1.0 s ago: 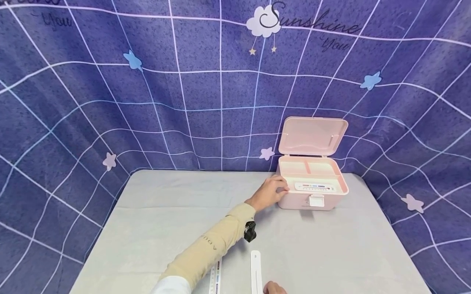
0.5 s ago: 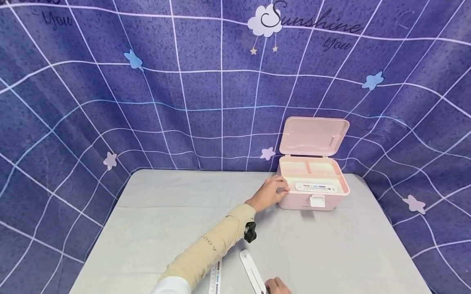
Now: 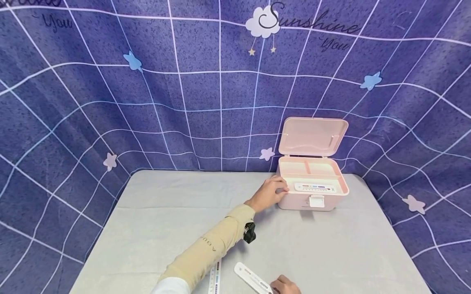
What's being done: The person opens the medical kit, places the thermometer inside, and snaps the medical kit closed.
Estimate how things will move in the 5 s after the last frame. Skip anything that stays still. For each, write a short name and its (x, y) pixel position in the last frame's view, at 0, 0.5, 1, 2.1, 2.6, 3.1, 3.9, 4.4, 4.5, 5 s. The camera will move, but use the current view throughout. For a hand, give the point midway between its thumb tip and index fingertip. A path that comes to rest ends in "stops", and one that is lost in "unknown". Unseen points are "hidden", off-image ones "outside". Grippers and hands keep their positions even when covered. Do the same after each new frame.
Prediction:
white thermometer in case: (257, 279) (258, 282) (283, 270) (312, 235) (320, 220) (325, 201) (320, 182) (317, 181) (316, 181) (313, 184)

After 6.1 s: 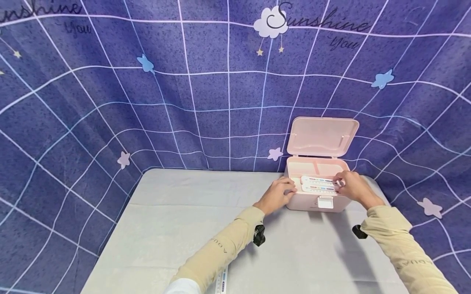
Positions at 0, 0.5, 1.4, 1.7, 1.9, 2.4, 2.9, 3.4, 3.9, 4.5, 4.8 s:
right hand: (331, 185) (325, 185) (308, 220) (299, 234) (295, 242) (277, 260) (264, 274) (243, 289) (224, 292) (222, 286) (221, 287)

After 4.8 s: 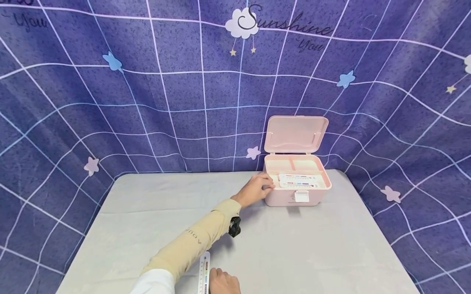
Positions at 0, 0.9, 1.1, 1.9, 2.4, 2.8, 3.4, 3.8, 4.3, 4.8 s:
white thermometer in case: (204, 276) (206, 283) (212, 284) (254, 265) (268, 260) (278, 252) (296, 228) (303, 206) (302, 186) (302, 182)
right hand: (202, 290) (212, 290) (223, 288) (267, 269) (281, 263) (288, 254) (306, 231) (313, 209) (311, 189) (311, 181)

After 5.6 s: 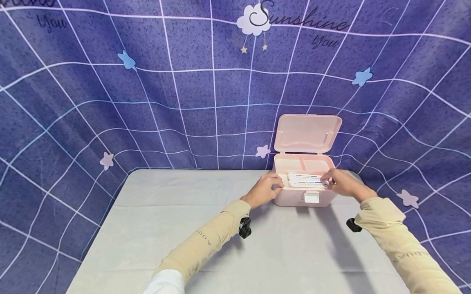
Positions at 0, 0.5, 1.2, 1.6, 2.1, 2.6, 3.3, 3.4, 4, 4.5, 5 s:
left hand: (278, 187) (278, 187) (274, 178) (265, 151) (267, 129) (276, 126) (279, 130) (280, 130) (282, 145) (282, 157) (282, 168)
right hand: (320, 185) (311, 185) (315, 181) (331, 162) (341, 137) (332, 128) (340, 127) (340, 129) (343, 143) (342, 155) (341, 168)

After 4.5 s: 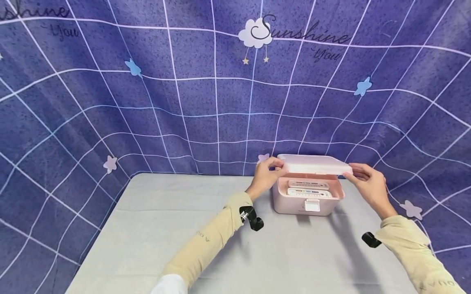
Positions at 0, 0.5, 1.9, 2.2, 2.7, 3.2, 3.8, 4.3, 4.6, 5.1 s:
left hand: (280, 167) (279, 178) (279, 191) (286, 204) (305, 207) (306, 200) (306, 199) (307, 198) (308, 201) (307, 202)
right hand: (342, 169) (341, 182) (328, 197) (332, 192) stops

